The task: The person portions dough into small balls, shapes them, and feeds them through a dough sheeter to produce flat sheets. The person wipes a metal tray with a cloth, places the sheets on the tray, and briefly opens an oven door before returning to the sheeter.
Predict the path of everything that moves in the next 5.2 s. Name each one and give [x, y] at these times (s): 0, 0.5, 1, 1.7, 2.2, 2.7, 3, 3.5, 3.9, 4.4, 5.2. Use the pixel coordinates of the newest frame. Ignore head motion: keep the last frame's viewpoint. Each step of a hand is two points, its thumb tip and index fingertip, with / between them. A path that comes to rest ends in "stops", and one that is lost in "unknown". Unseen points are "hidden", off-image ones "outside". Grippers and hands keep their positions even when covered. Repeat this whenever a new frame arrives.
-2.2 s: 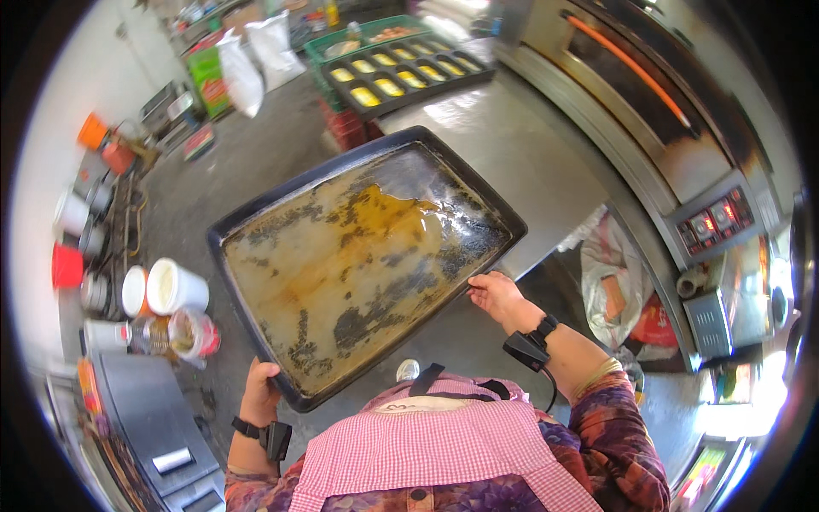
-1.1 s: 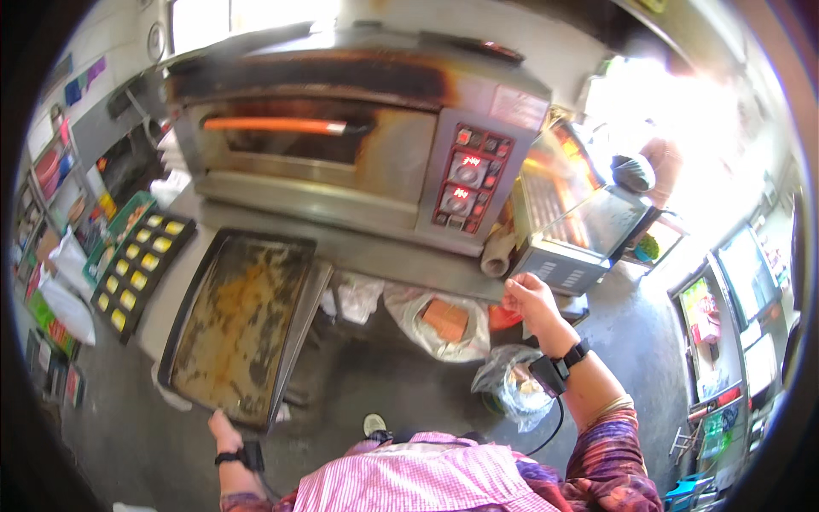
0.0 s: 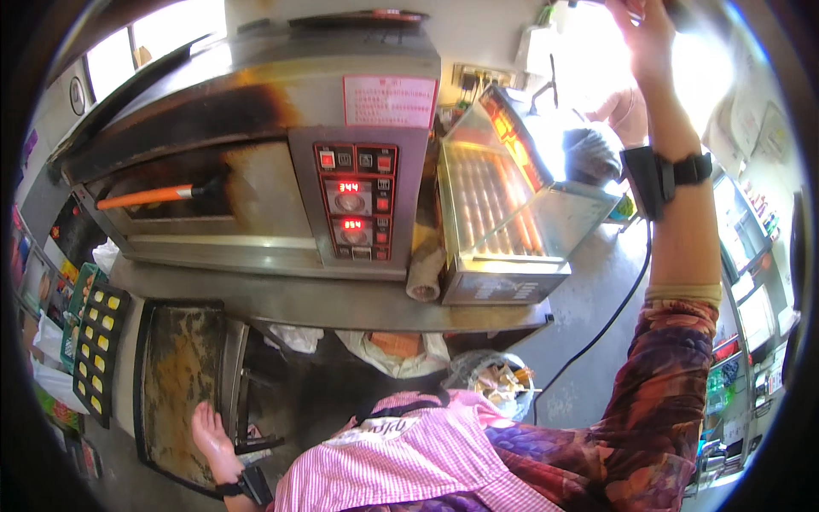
gray oven mitt: [425, 266] [425, 266] [422, 267] [389, 301] [395, 291] [359, 317] [304, 322] [189, 405] [176, 436] [199, 386] [242, 507]
left hand: [193, 411]/[198, 406] [259, 372]/[259, 361] [279, 395]/[281, 385] [326, 335]/[349, 324] [300, 357]/[323, 335] [332, 335]/[340, 311] [314, 328]/[319, 314] [189, 380]/[195, 357] [169, 409]/[176, 387] [196, 365]/[206, 349] [234, 493]/[229, 474]
right hand: [605, 21]/outside [548, 184]/[539, 163] [420, 283]/[418, 274] [406, 280]/[411, 267] [413, 266]/[413, 251] [358, 285]/[356, 268] [299, 327]/[296, 313] [296, 271]/[279, 257] [413, 208]/[411, 178] [493, 204]/[502, 183] [445, 149]/[444, 129]

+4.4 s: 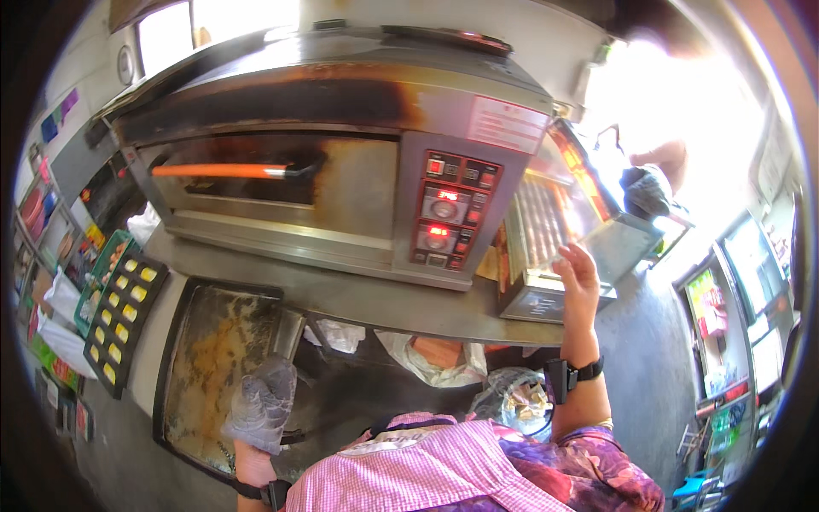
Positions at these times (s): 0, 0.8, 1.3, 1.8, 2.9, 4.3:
gray oven mitt: [262, 403] outside outside hidden outside [403, 349]
left hand: [260, 381]/[270, 366] [293, 508]/[285, 488] outside unknown
right hand: [565, 262]/[573, 243] [528, 205]/[527, 184] [480, 273]/[475, 247] [320, 348]/[307, 322] outside/[374, 511] [427, 339]/[427, 339]

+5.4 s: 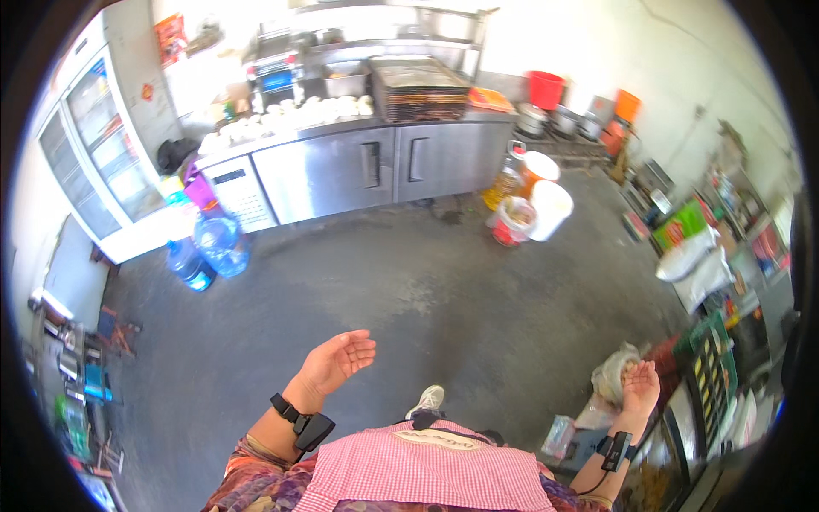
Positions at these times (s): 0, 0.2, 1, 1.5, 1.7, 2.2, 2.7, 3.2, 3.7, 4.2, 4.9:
piece of dough: hidden hidden [347, 110] [347, 110] [347, 110] [346, 112] [282, 84] [268, 97] [262, 96] [251, 79] [255, 52]
left hand: [343, 336]/[363, 336] [296, 305]/[315, 306] [229, 204]/[238, 203] [232, 157]/[240, 158] [229, 154]/[237, 155] [238, 123]/[246, 124] [276, 87]/[283, 91] [258, 97]/[263, 103] [252, 98]/[257, 104] [251, 84]/[252, 82] [255, 57]/[256, 53]
right hand: [651, 368]/[651, 362] [605, 282]/[605, 275] [372, 130]/[370, 129] [351, 115]/[354, 114] [355, 119]/[359, 113] [353, 118]/[358, 114] [291, 76]/[292, 85] [306, 63]/[301, 70] [306, 63]/[300, 69] [289, 36]/[286, 34] [258, 52]/[257, 54]

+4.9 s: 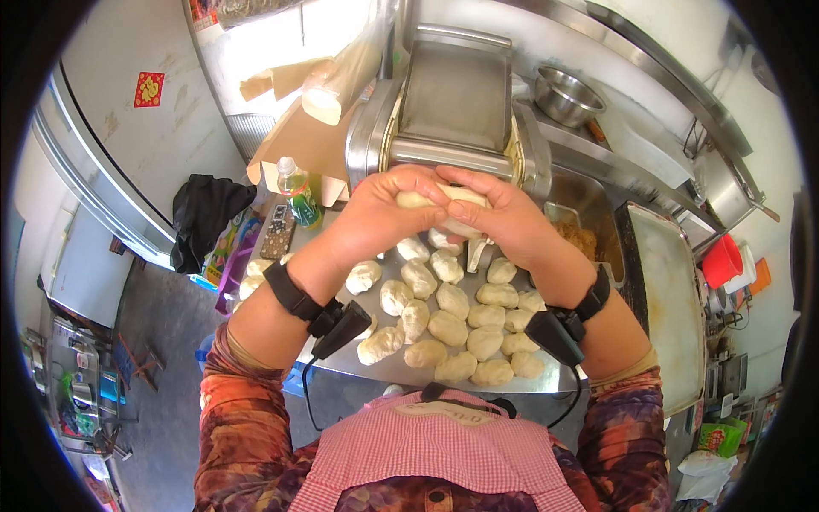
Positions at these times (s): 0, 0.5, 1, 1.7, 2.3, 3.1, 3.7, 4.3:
piece of dough: [443, 205] [463, 121] [471, 144] [455, 140] [434, 216] [439, 264] [570, 371] [690, 344]
left hand: [437, 214]/[445, 195] [432, 123]/[436, 106] [437, 154]/[443, 142] [454, 189]/[467, 177] [418, 215]/[421, 203] [410, 303]/[426, 287] [503, 362]/[505, 333] [666, 352]/[671, 344]
right hand: [455, 206]/[440, 177] [487, 131]/[486, 115] [497, 155]/[481, 142] [497, 255]/[487, 248] [460, 229]/[458, 218] [477, 293]/[472, 266] [579, 369]/[554, 339] [703, 365]/[700, 350]

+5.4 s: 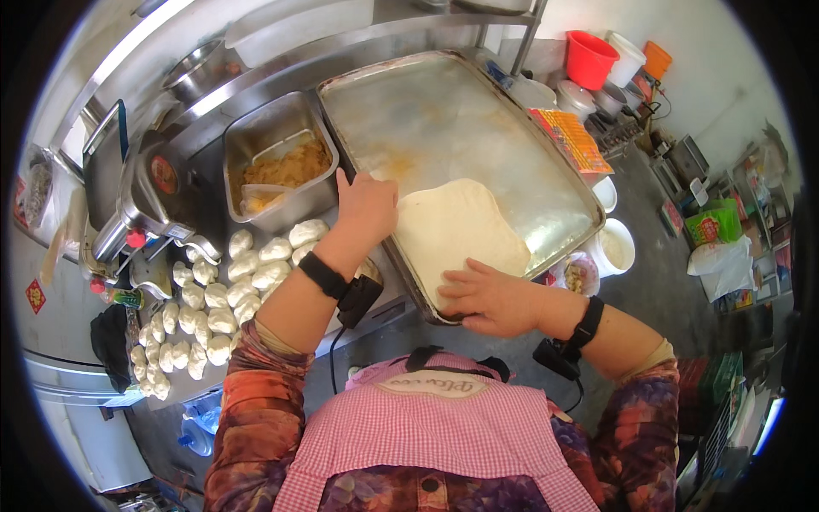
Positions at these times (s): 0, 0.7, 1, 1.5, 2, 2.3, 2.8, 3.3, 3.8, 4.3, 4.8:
piece of dough: [371, 271] [371, 271] [371, 271] [371, 271] [371, 271] [365, 265] [294, 286] [199, 310] [154, 300] [112, 199] [128, 204]
left hand: [392, 209]/[390, 208] [447, 332]/[471, 315] [404, 318]/[425, 290] [322, 334]/[332, 313] [343, 316]/[345, 297] [372, 294]/[382, 271] [263, 283]/[283, 270] [185, 317]/[187, 301] [136, 313]/[134, 299] [91, 222]/[90, 214] [105, 221]/[109, 215]
right hand: [467, 325]/[447, 311] [487, 241]/[487, 215] [441, 265]/[426, 237] [432, 263]/[413, 236] [467, 237]/[459, 206] [443, 263]/[430, 225] [329, 299]/[323, 256] [197, 303]/[192, 292] [150, 301]/[153, 288] [114, 188]/[115, 180] [129, 195]/[126, 197]

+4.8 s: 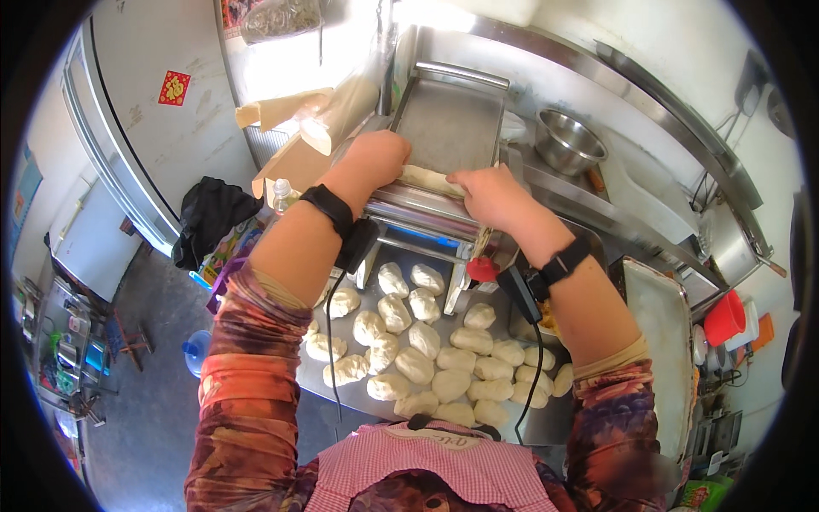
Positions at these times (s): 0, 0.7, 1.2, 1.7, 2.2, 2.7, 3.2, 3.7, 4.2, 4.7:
piece of dough: [430, 180] [430, 181] [409, 247] [404, 285] [412, 318] [570, 477] [689, 418] [671, 438] [654, 437] [655, 436]
left hand: [390, 164]/[397, 163] [418, 264]/[426, 265] [399, 254]/[402, 239] [380, 306]/[390, 288] [381, 352]/[390, 325] [489, 450]/[494, 399] [684, 410]/[682, 399] [644, 465]/[649, 459] [656, 413]/[655, 407] [651, 404]/[652, 399]
right hand: [469, 193]/[455, 184] [480, 314]/[469, 305] [431, 303]/[429, 285] [434, 299]/[430, 276] [447, 354]/[440, 324] [581, 460]/[558, 436] [706, 428]/[705, 415] [673, 460]/[670, 449] [676, 408]/[676, 401] [677, 405]/[676, 401]

